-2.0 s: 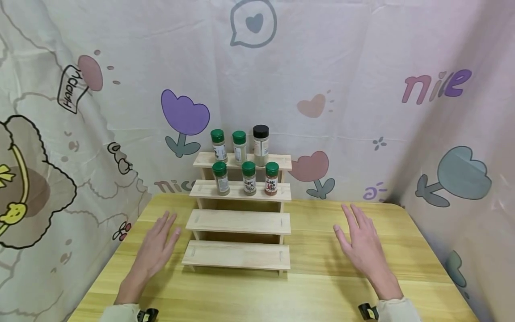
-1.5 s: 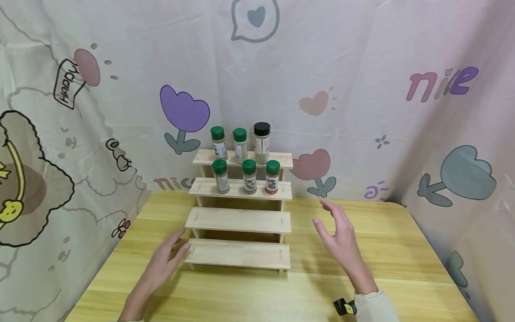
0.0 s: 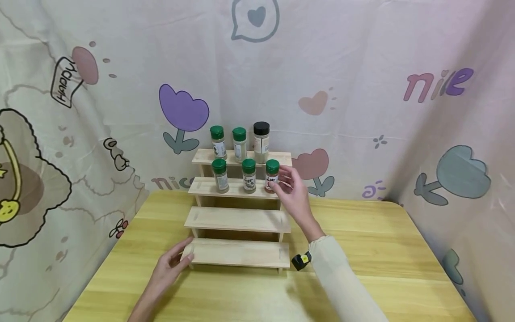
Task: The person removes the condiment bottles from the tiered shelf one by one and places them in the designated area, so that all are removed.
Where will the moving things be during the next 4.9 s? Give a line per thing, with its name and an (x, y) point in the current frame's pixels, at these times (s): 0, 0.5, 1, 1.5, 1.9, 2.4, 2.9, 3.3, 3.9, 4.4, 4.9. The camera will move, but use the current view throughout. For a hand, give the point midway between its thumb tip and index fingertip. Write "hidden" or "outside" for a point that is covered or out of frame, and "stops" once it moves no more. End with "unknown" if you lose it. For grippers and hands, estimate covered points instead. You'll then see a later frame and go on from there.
green-capped bottle of red spice: (272, 176) (271, 176) (273, 175) (292, 180) (308, 188) (316, 198) (317, 200) (315, 201) stops
right hand: (269, 176) (266, 174) (268, 174) (288, 179) (305, 188) (314, 198) (315, 200) (312, 201) (311, 206) (311, 206) (317, 191)

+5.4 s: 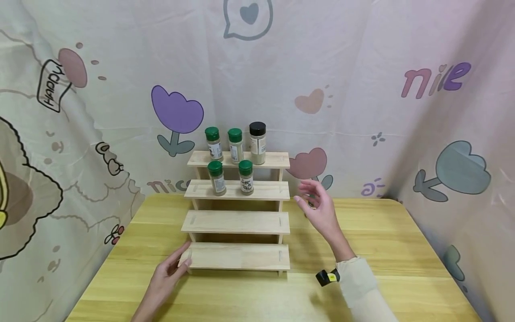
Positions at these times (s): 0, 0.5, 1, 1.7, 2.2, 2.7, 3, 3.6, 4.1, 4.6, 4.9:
green-capped spice bottle with dark-lettered label: (246, 177) (246, 177) (246, 177) (246, 178) (258, 178) (282, 189) (301, 194) (328, 196) (338, 199) (338, 203) (336, 205)
right hand: (294, 191) (264, 186) (245, 178) (241, 174) (254, 175) (279, 187) (298, 194) (328, 197) (338, 199) (337, 203) (336, 205)

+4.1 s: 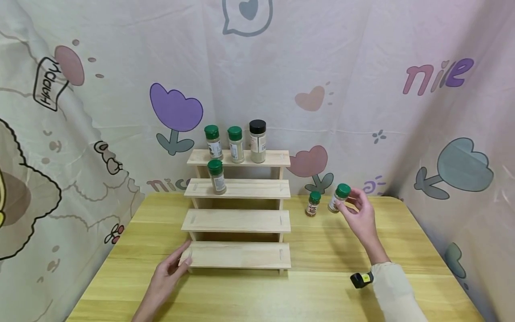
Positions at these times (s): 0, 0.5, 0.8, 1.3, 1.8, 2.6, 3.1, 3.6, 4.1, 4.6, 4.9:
right hand: (339, 197) (338, 201) (336, 203) (334, 205) (334, 204) (337, 193) (294, 194) (258, 192) (236, 184) (217, 180) (212, 178)

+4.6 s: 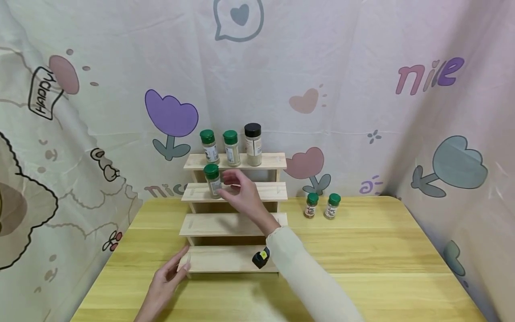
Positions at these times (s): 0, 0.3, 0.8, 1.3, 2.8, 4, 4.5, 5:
green-capped bottle of brownish spice: (213, 181) (213, 181) (215, 181) (234, 182) (317, 197) (352, 202) (352, 205) (351, 207)
right hand: (213, 183) (208, 182) (209, 182) (227, 184) (316, 197) (354, 203) (355, 205) (354, 207)

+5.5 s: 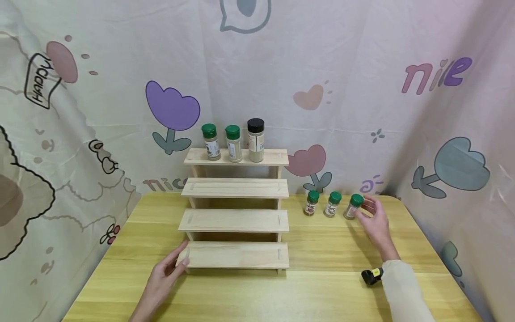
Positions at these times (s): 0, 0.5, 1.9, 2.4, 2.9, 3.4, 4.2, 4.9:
large black-capped spice bottle: (256, 140) (256, 140) (256, 140) (256, 140) (256, 140) (266, 141) (294, 173) (310, 204)
right hand: (358, 203) (356, 189) (273, 156) (256, 142) (251, 138) (261, 140) (291, 174) (308, 204)

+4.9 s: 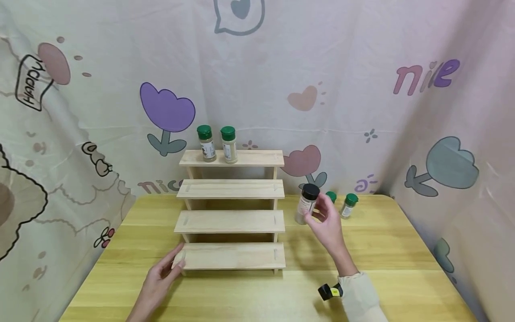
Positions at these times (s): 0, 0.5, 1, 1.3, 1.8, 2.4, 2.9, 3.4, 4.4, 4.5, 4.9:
large black-capped spice bottle: (306, 204) (307, 209) (310, 215) stops
right hand: (304, 204) (306, 208) (310, 216) (310, 219) (309, 221) (317, 209) (306, 197) (275, 180) (230, 143) (227, 141) (223, 140)

